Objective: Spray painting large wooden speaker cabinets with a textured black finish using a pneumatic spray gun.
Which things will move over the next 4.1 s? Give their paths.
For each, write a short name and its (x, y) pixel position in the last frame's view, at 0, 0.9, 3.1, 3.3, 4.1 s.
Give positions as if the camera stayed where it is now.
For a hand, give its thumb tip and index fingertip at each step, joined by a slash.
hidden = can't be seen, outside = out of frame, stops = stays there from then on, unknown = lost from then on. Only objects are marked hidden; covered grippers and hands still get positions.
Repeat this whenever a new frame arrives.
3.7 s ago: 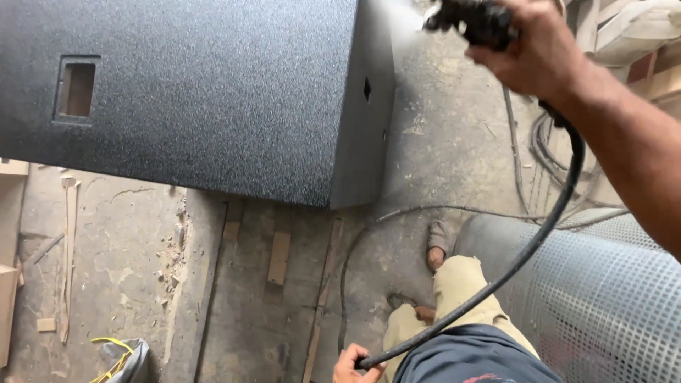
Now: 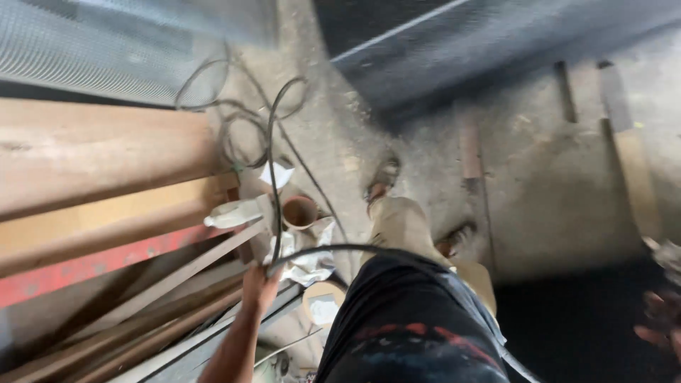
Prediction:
metal spray gun with paint cup: (668, 261) outside (539, 169) (461, 174) (413, 163)
black air hose: (330, 248) (391, 235) (429, 309) (464, 286) (392, 265)
left hand: (279, 265)/(275, 280) (343, 271)/(338, 274) unknown
right hand: (674, 306)/(665, 292) outside (523, 187)/(531, 192) (455, 191)/(461, 200) (410, 174)/(415, 165)

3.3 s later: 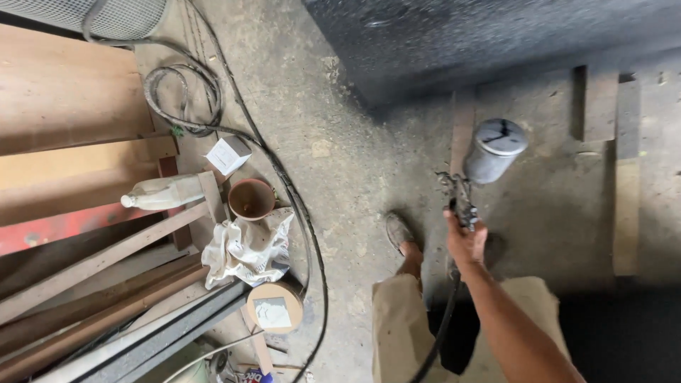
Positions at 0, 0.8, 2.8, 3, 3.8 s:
metal spray gun with paint cup: (461, 191) (401, 162) outside outside (522, 150)
black air hose: (441, 332) (357, 287) outside (660, 270) (431, 236)
right hand: (449, 212)/(454, 223) (396, 176)/(403, 164) outside outside (517, 165)/(525, 152)

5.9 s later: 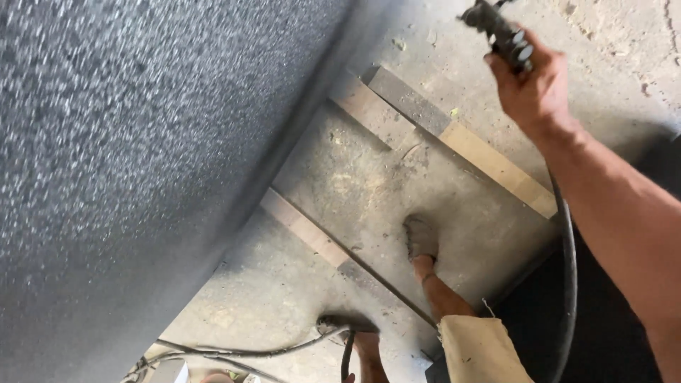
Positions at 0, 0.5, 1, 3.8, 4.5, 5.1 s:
metal spray gun with paint cup: (500, 30) (497, 33) (354, 228) outside (305, 299) outside
black air hose: (570, 282) (564, 276) outside (570, 278) outside outside
right hand: (492, 53)/(502, 30) (489, 62)/(499, 40) (366, 255)/(367, 224) (526, 11)/outside (320, 333)/(323, 293) outside

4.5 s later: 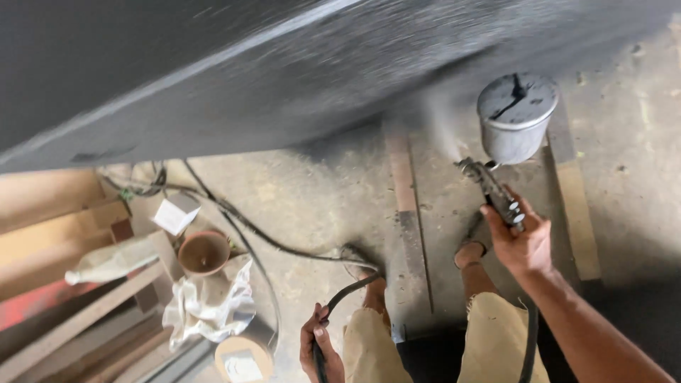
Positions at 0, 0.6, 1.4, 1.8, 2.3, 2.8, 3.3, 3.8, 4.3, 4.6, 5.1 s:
metal spray gun with paint cup: (490, 183) (310, 227) (612, 153) outside outside (489, 190) (314, 234) (440, 197) outside outside outside
black air hose: (346, 292) (309, 315) (613, 337) outside outside outside outside outside outside outside (665, 359)
left hand: (316, 328)/(326, 318) (284, 347)/(298, 340) (376, 304)/(377, 307) (416, 284)/(405, 294) (445, 304)/(427, 298) (316, 344)/(323, 329) (263, 370)/(273, 348) (311, 335)/(319, 317) (407, 297)/(403, 298) (432, 282)/(416, 288) (440, 282)/(422, 280)
right hand: (487, 212)/(504, 188) (320, 250)/(321, 223) (602, 184)/(621, 160) outside outside (490, 219)/(503, 194) (324, 263)/(327, 232) (447, 231)/(456, 198) outside outside outside

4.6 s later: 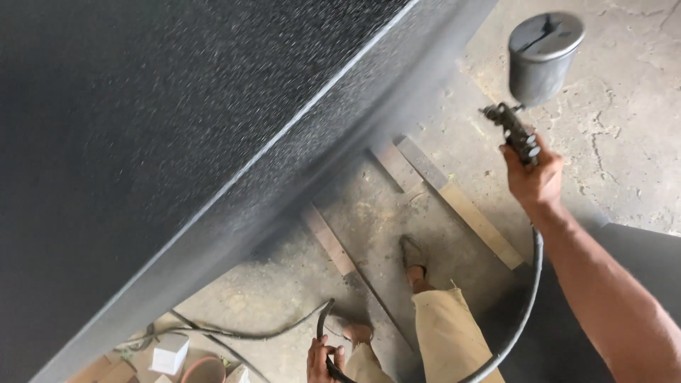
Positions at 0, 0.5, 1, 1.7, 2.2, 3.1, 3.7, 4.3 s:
metal spray gun with paint cup: (513, 124) (560, 79) (376, 242) (212, 365) (384, 236) (625, 25) (460, 184) (250, 342)
black air hose: (516, 335) (477, 347) outside outside outside (485, 332) outside outside
left hand: (341, 345)/(336, 353) (344, 343)/(337, 345) outside outside outside/(300, 377) (348, 332)/(338, 329) outside outside
right hand: (506, 149)/(518, 129) (546, 103)/(555, 95) (384, 264)/(385, 241) (230, 382)/(224, 352) (388, 264)/(394, 236) (597, 59)/(640, 38) (458, 216)/(472, 185) (266, 369)/(263, 333)

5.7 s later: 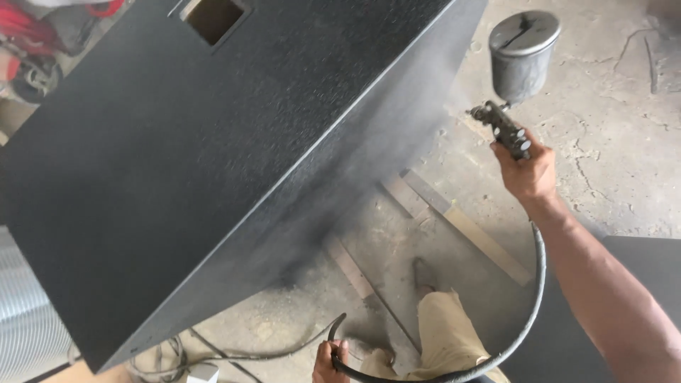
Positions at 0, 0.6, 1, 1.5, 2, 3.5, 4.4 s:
metal spray gun with paint cup: (502, 120) (539, 69) (425, 194) (271, 329) (218, 359) (528, 80) outside
black air hose: (500, 356) (490, 330) outside outside outside (493, 367) outside
left hand: (343, 340)/(343, 351) (346, 332)/(346, 344) outside outside outside (333, 345)/(334, 364) outside
right hand: (496, 145)/(509, 128) (530, 94)/(537, 86) (426, 223)/(434, 198) (287, 357)/(283, 321) (240, 381)/(229, 347) (518, 112)/(530, 96) outside

